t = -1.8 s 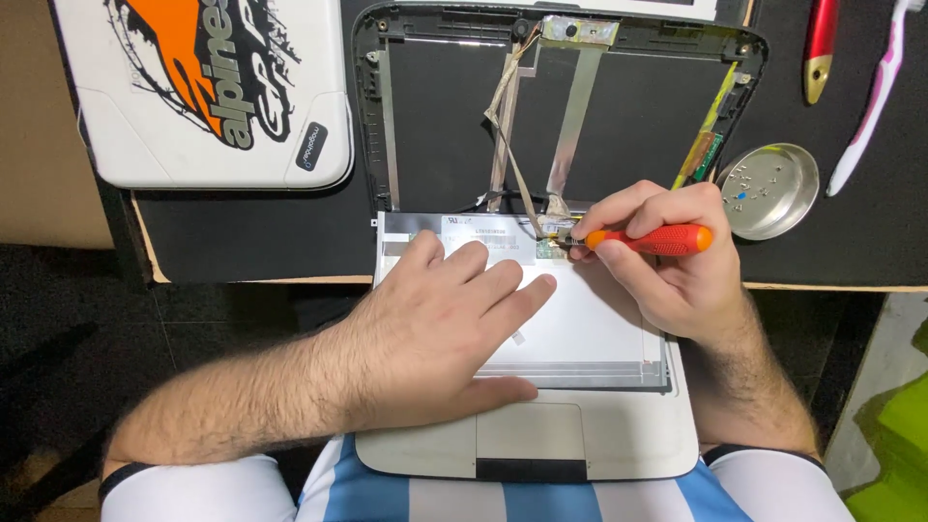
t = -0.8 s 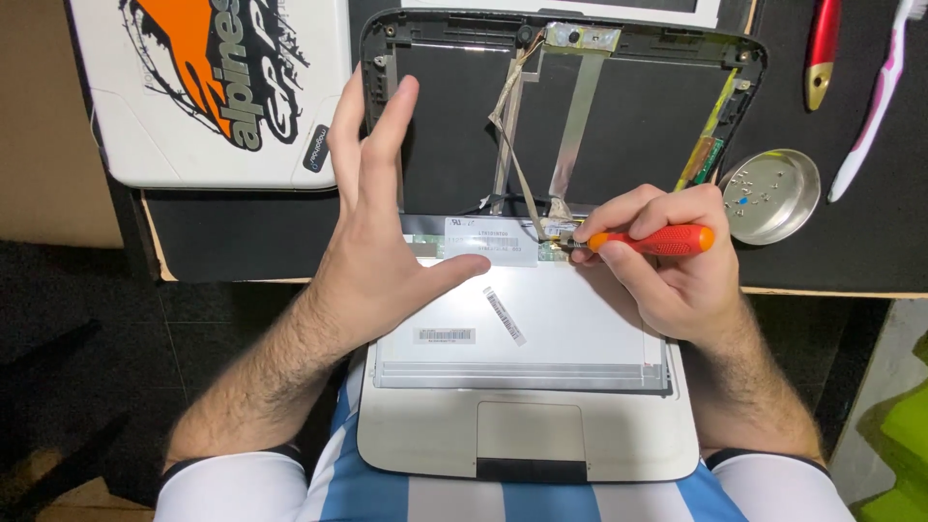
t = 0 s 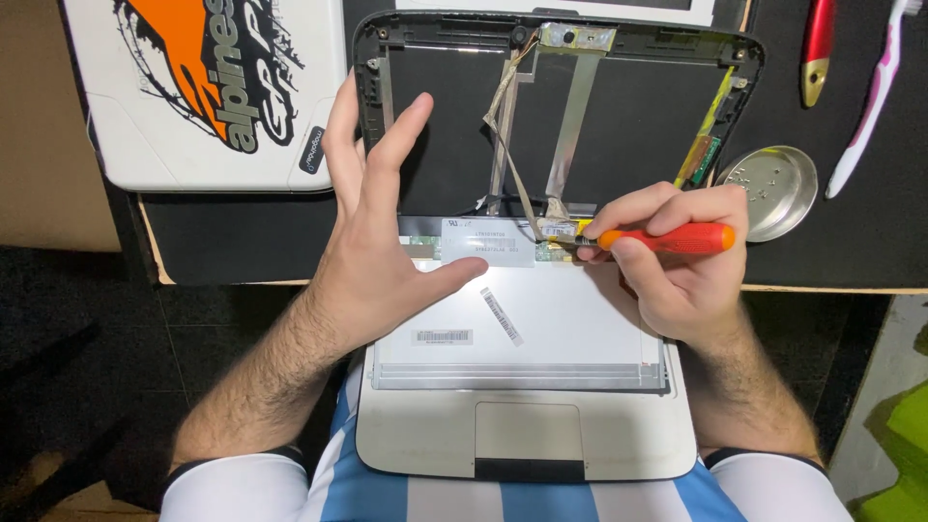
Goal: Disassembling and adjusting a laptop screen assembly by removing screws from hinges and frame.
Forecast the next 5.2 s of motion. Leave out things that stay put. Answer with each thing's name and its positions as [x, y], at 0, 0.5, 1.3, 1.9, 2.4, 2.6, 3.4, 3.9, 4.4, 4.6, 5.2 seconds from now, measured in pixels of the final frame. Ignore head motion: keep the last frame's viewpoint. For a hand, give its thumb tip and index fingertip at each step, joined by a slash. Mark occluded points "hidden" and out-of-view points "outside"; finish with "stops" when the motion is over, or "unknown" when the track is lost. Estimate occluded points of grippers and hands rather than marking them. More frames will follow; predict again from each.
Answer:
orange-red screwdriver: [661, 239] [702, 237] [655, 243] [655, 241] [653, 237] [652, 237] [646, 249] [650, 250] [647, 251] [647, 250] [634, 271]
LCD screen panel: [521, 302] [520, 302] [552, 303] [529, 294] [520, 298] stops
left hand: [484, 267]/[428, 105] [489, 248]/[448, 167] [554, 353]/[546, 257] [523, 395]/[546, 306] [480, 358]/[479, 283] [461, 281]/[436, 249] [445, 222]/[407, 127] [446, 220]/[408, 128] [449, 231]/[409, 126] stops
right hand: [621, 236]/[665, 223] [663, 241]/[709, 218] [606, 241]/[659, 229] [605, 237]/[659, 227] [606, 234]/[659, 221] [606, 236]/[659, 223] [598, 249]/[647, 235] [600, 252]/[651, 235] [600, 253]/[648, 239] [600, 252]/[652, 236] [587, 274]/[635, 279]

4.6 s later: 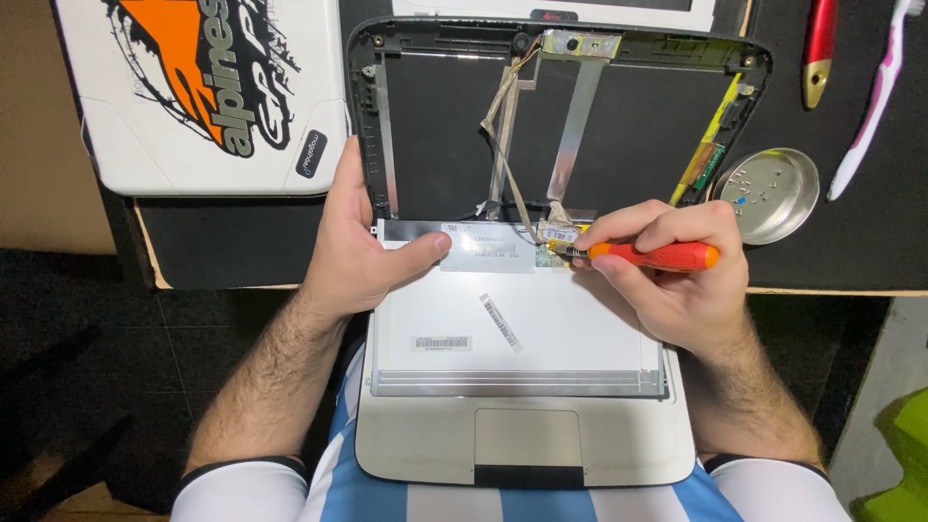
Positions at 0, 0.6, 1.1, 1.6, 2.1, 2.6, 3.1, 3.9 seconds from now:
orange-red screwdriver: [650, 255] [636, 277] [638, 272] [647, 264] [695, 250] [682, 250] stops
left hand: [448, 233]/[404, 125] [449, 235]/[405, 126] [449, 236]/[405, 125] [451, 234]/[405, 128] [440, 223]/[372, 111] [541, 343]/[549, 267] [555, 343]/[547, 254] [552, 344]/[544, 254]
right hand: [601, 257]/[654, 242] [588, 279]/[636, 285] [590, 277]/[636, 277] [599, 265]/[644, 263] [652, 240]/[709, 229] [636, 241]/[696, 231] stops

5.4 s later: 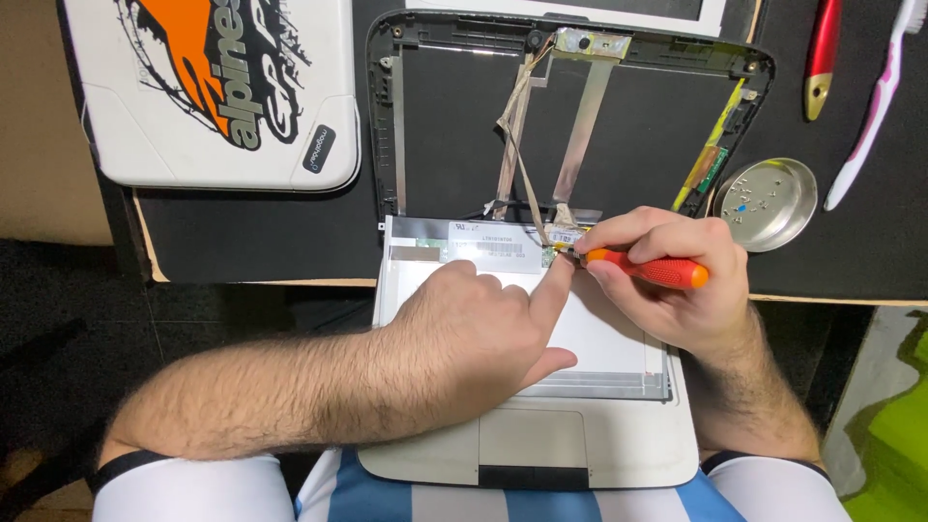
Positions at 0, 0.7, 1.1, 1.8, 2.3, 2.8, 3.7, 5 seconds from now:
orange-red screwdriver: [641, 267] [636, 277] [644, 267] [644, 269] [692, 266] [680, 253] [819, 262] [896, 224]
LCD screen panel: [563, 316] [565, 312] [568, 312] [561, 313] [555, 312] [553, 312] [540, 308] [526, 306]
left hand: [572, 361]/[559, 258] [575, 361]/[560, 259] [577, 363]/[558, 258] [569, 368]/[543, 260] [566, 365]/[547, 255] [567, 364]/[543, 255] [506, 346]/[494, 314] [383, 248]/[373, 167]
right hand: [597, 270]/[640, 261] [596, 276]/[634, 291] [607, 267]/[643, 271] [603, 269]/[644, 283] [652, 259]/[705, 244] [644, 247]/[692, 235] [813, 245]/[856, 260] [680, 297]/[685, 240]

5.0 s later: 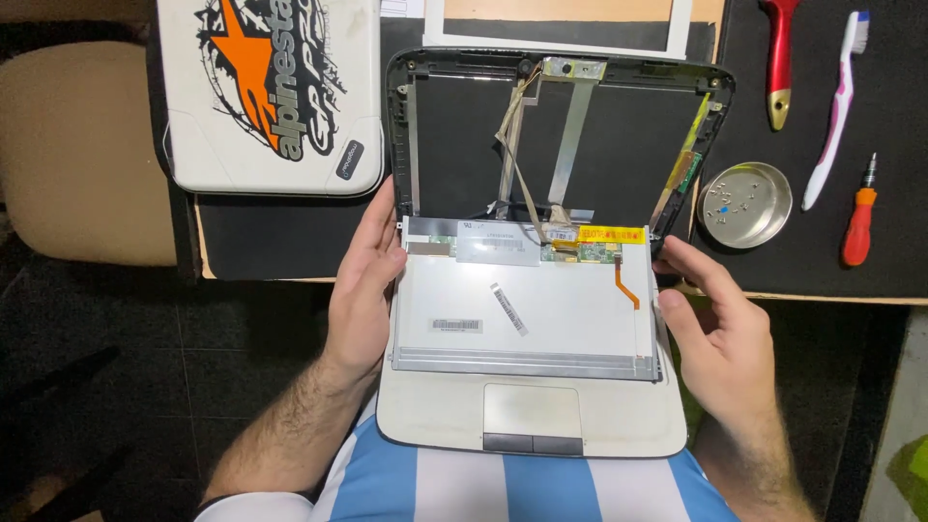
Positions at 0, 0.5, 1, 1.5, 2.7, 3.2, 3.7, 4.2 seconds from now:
LCD screen panel: [525, 297] [519, 291] [522, 313] [546, 203] [567, 147] [565, 148] [558, 142] [555, 141]
left hand: [401, 243]/[394, 179] [365, 234]/[375, 200] [389, 264]/[401, 263] [394, 217]/[397, 214] [410, 220]/[392, 166] [408, 216]/[385, 149] [409, 213]/[388, 146] [408, 213]/[390, 143]
right hand: [669, 295]/[671, 243] [676, 269]/[674, 246] [642, 297]/[646, 290] [677, 233]/[679, 181] [635, 208]/[678, 137] [632, 210]/[708, 153] [636, 195]/[727, 115] [629, 195]/[724, 105]

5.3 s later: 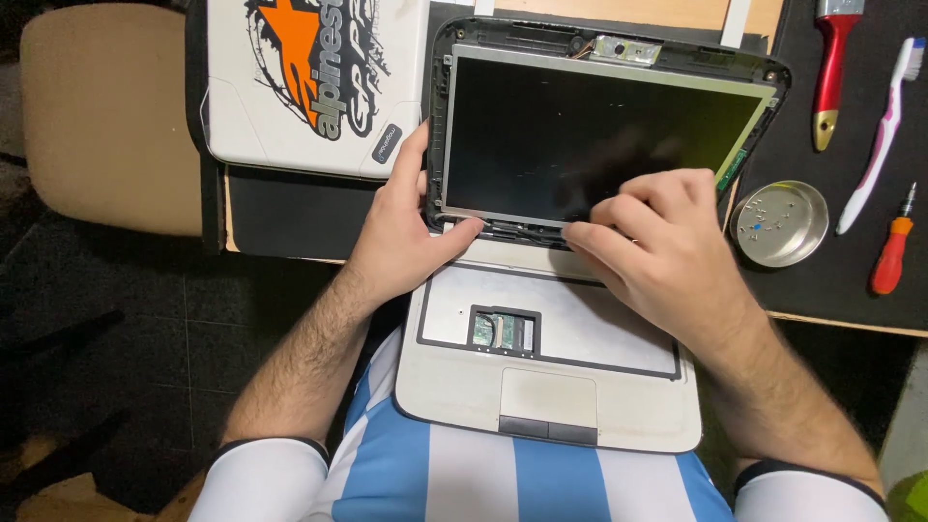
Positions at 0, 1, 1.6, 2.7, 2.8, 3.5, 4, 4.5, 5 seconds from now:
LCD screen panel: [594, 139] [572, 140] [571, 137] [575, 138] [576, 138] [568, 147] [562, 146] [568, 145] [581, 146]
left hand: [478, 220]/[436, 119] [481, 228]/[432, 134] [471, 212]/[468, 157] [436, 211]/[454, 166] [435, 211]/[458, 163] [434, 214]/[456, 168] [431, 215]/[456, 175] [431, 217]/[455, 169] [434, 213]/[446, 152]
right hand: [569, 227]/[578, 228] [541, 223]/[526, 228] [539, 235]/[532, 231] [581, 266]/[548, 237] [579, 269]/[548, 237] [534, 283]/[515, 234] [531, 292]/[515, 235] [575, 315]/[563, 278] [718, 310]/[721, 322]

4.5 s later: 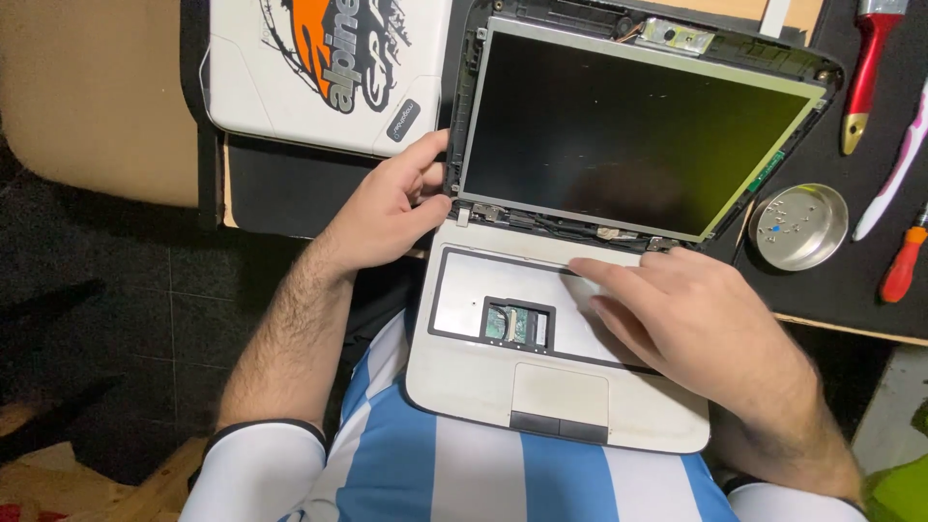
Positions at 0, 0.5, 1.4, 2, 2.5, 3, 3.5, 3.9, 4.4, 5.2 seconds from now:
orange-red screwdriver: [908, 255] [908, 255] [908, 255] [908, 255] [908, 255] outside [863, 237] [859, 231] [864, 238] [775, 228]
LCD screen panel: [622, 129] [633, 131] [659, 175] [654, 222] [725, 201] stops
partly disassembled white netbook: [577, 245] [576, 243] [562, 280] [558, 306] stops
left hand: [446, 198]/[474, 148] [450, 195]/[466, 130] [454, 228]/[429, 137] [467, 255]/[447, 172] [592, 277]/[637, 233] [663, 253]/[706, 198] [668, 233]/[697, 197] [671, 223]/[690, 198] [676, 212]/[688, 191] [682, 209]/[685, 191]
right hand: [591, 308]/[581, 270] [736, 309]/[737, 321] [690, 265]/[749, 194] [662, 297]/[705, 229] [908, 264]/outside outside [856, 218]/[901, 216] [850, 215]/[902, 209] [864, 228]/[908, 212] [761, 198]/[789, 214]

